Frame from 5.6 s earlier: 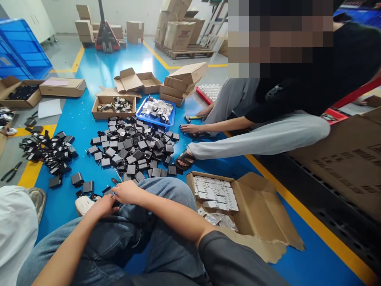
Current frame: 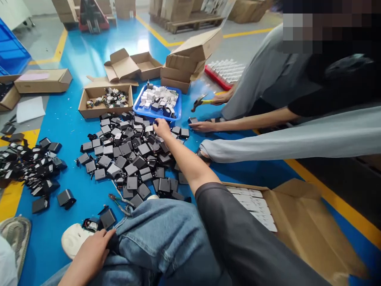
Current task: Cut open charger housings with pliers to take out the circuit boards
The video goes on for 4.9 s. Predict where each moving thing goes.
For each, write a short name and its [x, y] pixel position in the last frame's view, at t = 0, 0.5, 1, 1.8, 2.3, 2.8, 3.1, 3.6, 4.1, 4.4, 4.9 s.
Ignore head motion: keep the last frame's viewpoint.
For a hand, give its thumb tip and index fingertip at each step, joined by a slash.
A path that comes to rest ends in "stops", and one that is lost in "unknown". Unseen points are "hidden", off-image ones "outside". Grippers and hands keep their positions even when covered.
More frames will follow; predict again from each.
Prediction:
silver craft knife: [117, 189] [117, 189] hidden hidden [113, 192] [116, 188] [114, 186] [109, 187] [100, 177] [110, 192] [126, 212]
black charger housing: hidden hidden hidden [111, 227] [82, 208] [85, 208] [80, 206] [80, 203] [72, 206] [72, 221] [68, 231]

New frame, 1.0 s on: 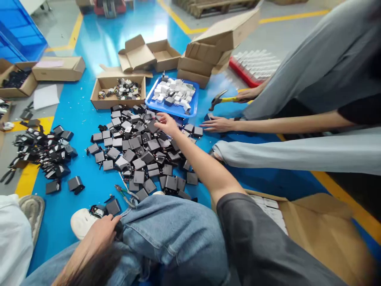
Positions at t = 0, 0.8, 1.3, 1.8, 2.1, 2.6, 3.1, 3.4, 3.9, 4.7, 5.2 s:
silver craft knife: hidden hidden [120, 183] [122, 180] [120, 178] [115, 178] [109, 168] [118, 184] [134, 206] [120, 214] [110, 215]
black charger housing: hidden [116, 216] [91, 196] [93, 196] [89, 194] [89, 191] [82, 193] [82, 207] [78, 216] [79, 226] [91, 224]
right hand: [156, 124]/[157, 115] [137, 165]/[137, 156] [121, 201]/[123, 193] [119, 202]/[121, 192] [115, 195]/[118, 187] [113, 189]/[115, 182] [108, 182]/[104, 172] [111, 203]/[103, 189] [108, 234]/[111, 222] [100, 237]/[92, 221] [91, 254]/[88, 213]

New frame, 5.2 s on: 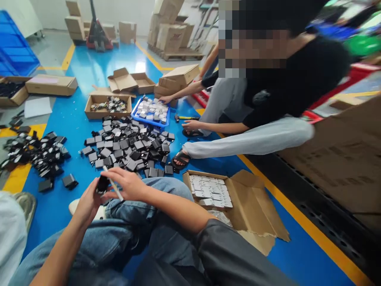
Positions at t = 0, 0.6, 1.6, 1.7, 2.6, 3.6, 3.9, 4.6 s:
silver craft knife: [113, 184] [118, 178] [119, 183] [118, 185] [117, 185] [129, 166] [121, 177] [108, 182]
black charger housing: [102, 184] [101, 179] [89, 171] [98, 178] hidden hidden hidden hidden
black charger housing with exposed board: [99, 164] [99, 164] [99, 164] [99, 164] [99, 164] [95, 158] [83, 168] [82, 183]
left hand: [100, 176]/[106, 175] [98, 179]/[105, 173] [85, 165]/[90, 166] [94, 170]/[97, 171] [65, 163]/[66, 164] [106, 167]/[102, 163] [87, 175]/[83, 163] [69, 182]/[83, 179]
right hand: [106, 196]/[102, 173] [112, 185]/[106, 171] [113, 183]/[106, 176] [113, 184]/[105, 177] [114, 186]/[105, 181] [122, 164]/[122, 165] [118, 177]/[118, 178] [95, 203]/[92, 177]

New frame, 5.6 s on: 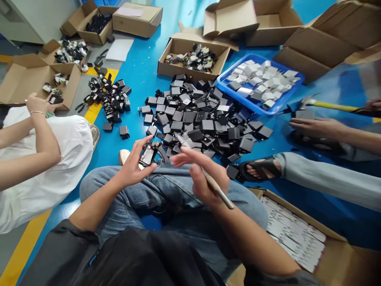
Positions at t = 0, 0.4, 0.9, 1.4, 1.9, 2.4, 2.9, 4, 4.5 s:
silver craft knife: [208, 176] [197, 193] [186, 196] [181, 193] [190, 187] [186, 183] [211, 186] [182, 196] [187, 196]
black charger housing with exposed board: [148, 155] [149, 160] [152, 162] [153, 165] [158, 173] [155, 165] [153, 160] [158, 165] [158, 167]
left hand: [157, 164]/[154, 137] [161, 166]/[151, 146] [162, 167]/[154, 149] [155, 163]/[157, 153] [165, 177]/[166, 164] [160, 173]/[162, 156] [164, 172]/[155, 151] [162, 171]/[157, 155] [160, 168]/[160, 155]
right hand: [186, 167]/[177, 149] [171, 181]/[165, 178] [163, 182]/[159, 181] [159, 180]/[160, 185] [166, 182]/[174, 191] [166, 175]/[169, 183] [183, 169]/[181, 173] [164, 171]/[165, 176] [163, 172]/[166, 179]

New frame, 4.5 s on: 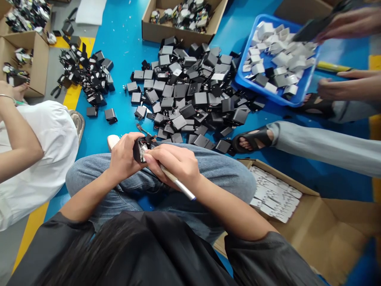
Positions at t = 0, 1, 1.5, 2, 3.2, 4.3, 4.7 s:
silver craft knife: [173, 178] [170, 179] [182, 163] [182, 148] [188, 145] [170, 157] [156, 163]
black charger housing with exposed board: [142, 150] [142, 152] [146, 154] [147, 156] [148, 156] [137, 141] [134, 143]
left hand: [146, 151]/[144, 137] [149, 154]/[146, 140] [148, 151]/[151, 142] [155, 166]/[153, 147] [158, 174]/[156, 148] [151, 154]/[142, 123] [144, 158]/[148, 126]
right hand: [146, 155]/[150, 163] [143, 158]/[149, 165] [153, 149]/[160, 160] [154, 147]/[165, 157] [159, 142]/[168, 155] [149, 153]/[142, 149] [146, 159]/[133, 153]

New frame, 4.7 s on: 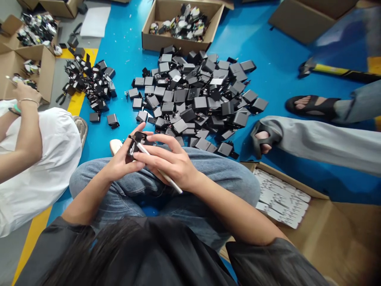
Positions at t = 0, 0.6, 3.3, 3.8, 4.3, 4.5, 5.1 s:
silver craft knife: [158, 167] [177, 163] [166, 160] [189, 136] [151, 127] [150, 128] [136, 128]
black charger housing with exposed board: [136, 148] [131, 147] [139, 153] [134, 146] [129, 141] [127, 138] [122, 138]
left hand: [146, 162]/[150, 130] [116, 135]/[142, 127] [132, 137]/[144, 145] unknown
right hand: [148, 163]/[135, 157] [159, 156]/[150, 137] [144, 151]/[152, 161] [168, 125]/[162, 130] [149, 141]/[145, 132] [151, 142]/[148, 137] [136, 131]/[133, 125]

